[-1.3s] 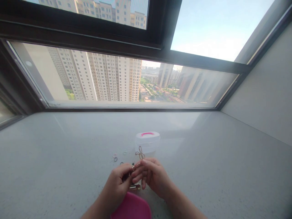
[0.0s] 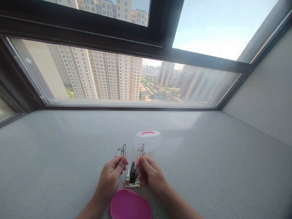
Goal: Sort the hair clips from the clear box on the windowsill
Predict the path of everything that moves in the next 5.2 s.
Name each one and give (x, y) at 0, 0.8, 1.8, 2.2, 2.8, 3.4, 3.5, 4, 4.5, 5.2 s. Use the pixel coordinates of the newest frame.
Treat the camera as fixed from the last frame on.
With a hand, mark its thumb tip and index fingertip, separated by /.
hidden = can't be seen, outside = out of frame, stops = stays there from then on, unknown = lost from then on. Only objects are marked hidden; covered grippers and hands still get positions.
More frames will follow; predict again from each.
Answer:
gold bunny-shaped hair clip: (123, 152) (125, 153) (124, 152) (124, 153) (129, 155) (132, 158) (133, 159) (135, 161) stops
gold bunny-shaped hair clip: (141, 151) (141, 152) (142, 151) (141, 151) (138, 154) (134, 158) (134, 159) stops
left hand: (127, 158)/(128, 166) (128, 159)/(127, 171) (127, 159)/(127, 168) (127, 159)/(128, 168) (130, 161)/(129, 172) (133, 166)/(132, 178) (134, 167)/(132, 178) (135, 169)/(134, 181) stops
right hand: (142, 156)/(137, 166) (143, 156)/(137, 167) (142, 156)/(139, 166) (142, 157)/(139, 166) (139, 160)/(137, 171) (136, 164)/(136, 177) (136, 166)/(137, 179) stops

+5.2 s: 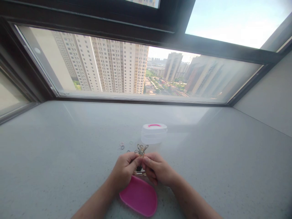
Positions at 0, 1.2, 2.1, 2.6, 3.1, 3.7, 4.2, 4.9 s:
gold bunny-shaped hair clip: (142, 151) (127, 140) (124, 139) (141, 150) (142, 152) (142, 151) (125, 139) (129, 141)
gold bunny-shaped hair clip: (140, 151) (151, 140) (152, 139) (143, 149) (141, 152) (141, 151) (152, 140) (150, 141)
left hand: (142, 158)/(140, 168) (129, 146)/(129, 155) (127, 147)/(128, 156) (139, 156)/(140, 167) (141, 158)/(142, 168) (141, 157)/(141, 167) (128, 145)/(128, 154) (132, 147)/(132, 156)
right hand: (144, 157)/(144, 169) (152, 146)/(151, 155) (152, 146)/(151, 154) (144, 155)/(145, 166) (143, 157)/(146, 169) (144, 156)/(146, 168) (153, 146)/(152, 155) (151, 146)/(149, 155)

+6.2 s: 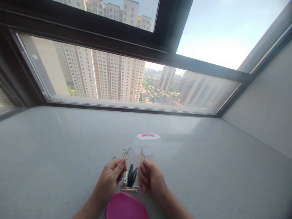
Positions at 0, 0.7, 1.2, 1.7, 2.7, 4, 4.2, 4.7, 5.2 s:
right hand: (146, 160)/(144, 172) (146, 160)/(144, 172) (146, 159)/(144, 171) (145, 159)/(143, 172) (143, 161)/(143, 173) (140, 162)/(139, 175) (138, 163)/(137, 175) (140, 161)/(134, 173) (140, 161)/(135, 172)

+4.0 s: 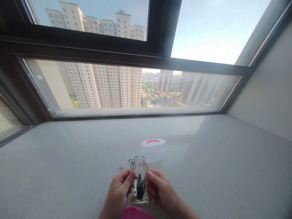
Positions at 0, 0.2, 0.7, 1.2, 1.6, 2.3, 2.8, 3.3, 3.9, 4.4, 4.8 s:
gold bunny-shaped hair clip: (145, 165) (145, 165) (146, 164) (146, 164) (145, 165) (144, 166) (145, 166) (142, 170) (147, 163) (150, 165) (150, 165)
right hand: (147, 171)/(148, 186) (146, 172)/(146, 186) (148, 170)/(143, 183) (148, 170)/(144, 183) (147, 171)/(147, 183) (147, 172)/(147, 184) (147, 172)/(146, 184) (144, 177)/(145, 187) (148, 170)/(139, 179) (152, 169)/(141, 181) (152, 169)/(140, 181)

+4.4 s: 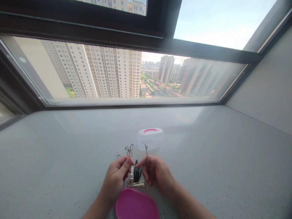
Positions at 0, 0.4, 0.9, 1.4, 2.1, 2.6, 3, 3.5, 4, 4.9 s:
gold bunny-shaped hair clip: (147, 153) (146, 153) (145, 153) (140, 154) stops
right hand: (148, 156)/(137, 167) (148, 156)/(136, 167) (146, 157)/(136, 168) (142, 160)/(143, 173) (144, 157)/(141, 171) (145, 157)/(137, 171) stops

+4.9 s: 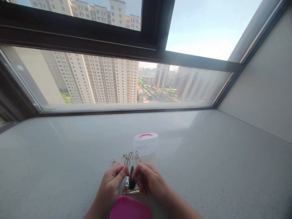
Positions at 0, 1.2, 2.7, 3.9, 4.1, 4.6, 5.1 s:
left hand: (129, 167)/(129, 179) (128, 166)/(127, 178) (126, 167)/(121, 178) (127, 164)/(129, 175) stops
right hand: (139, 163)/(132, 179) (139, 163)/(132, 180) (140, 162)/(136, 178) (139, 164)/(131, 178) (139, 163)/(133, 176) (139, 165)/(142, 178) (138, 166)/(141, 180)

